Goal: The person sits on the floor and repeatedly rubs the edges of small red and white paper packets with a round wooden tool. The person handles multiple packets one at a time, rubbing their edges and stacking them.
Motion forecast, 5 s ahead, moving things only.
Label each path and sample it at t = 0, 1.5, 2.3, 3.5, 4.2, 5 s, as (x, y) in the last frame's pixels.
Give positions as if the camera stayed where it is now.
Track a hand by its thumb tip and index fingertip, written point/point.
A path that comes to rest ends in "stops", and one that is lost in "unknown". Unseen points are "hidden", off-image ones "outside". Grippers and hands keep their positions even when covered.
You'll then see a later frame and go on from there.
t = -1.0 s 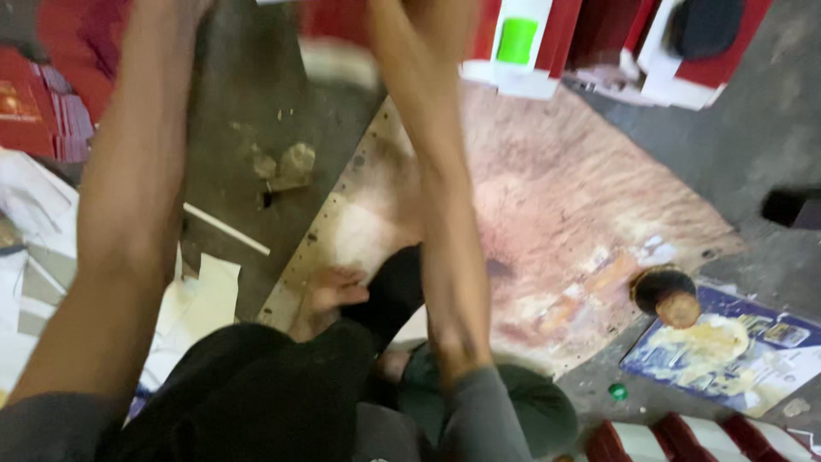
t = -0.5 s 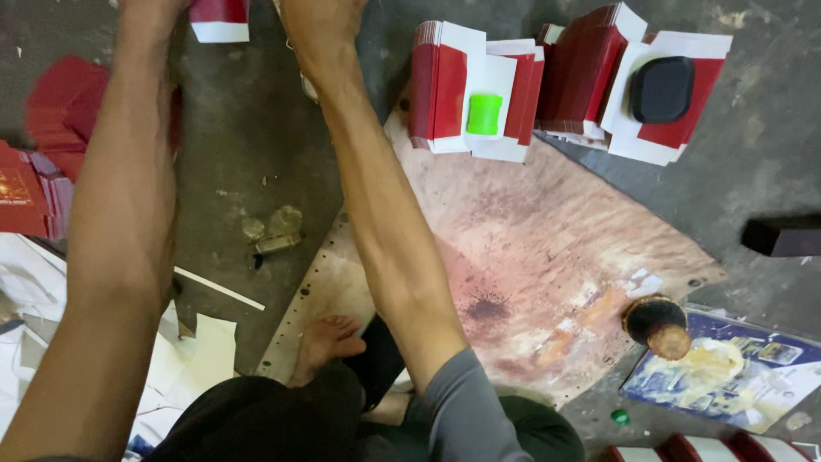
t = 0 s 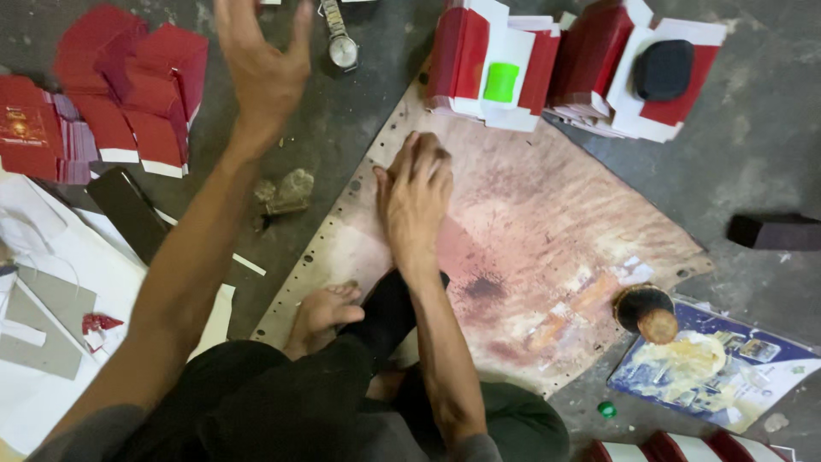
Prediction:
stack of red and white paper packets: hidden hidden (461, 237) (446, 262) (444, 265) (438, 269)
right hand: (375, 166)/(408, 137) (480, 126)/(511, 88) (468, 274)/(535, 270) (483, 312)/(482, 303) (479, 316)/(478, 310) (469, 311)/(477, 310)

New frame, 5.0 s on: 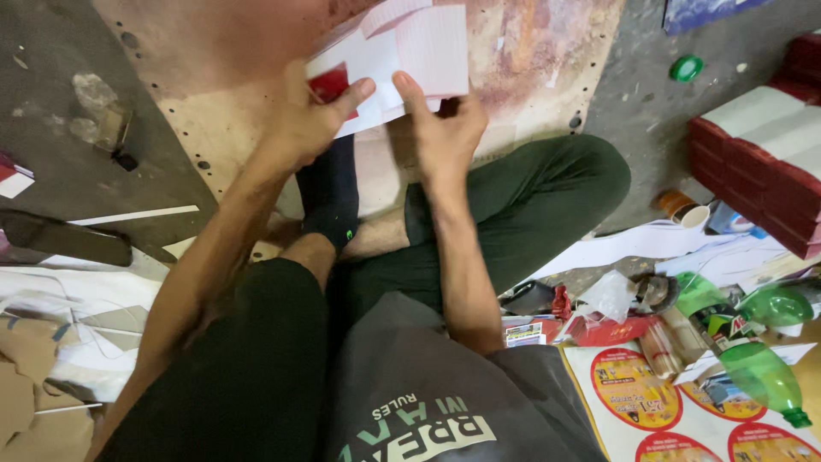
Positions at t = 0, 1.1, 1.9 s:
stack of red and white paper packets: (389, 67) (427, 59) (414, 28)
left hand: (369, 88)/(344, 62) (404, 69)/(395, 30) (377, 101)/(403, 76)
right hand: (402, 79)/(418, 69) (428, 68)/(458, 53) (426, 38)/outside

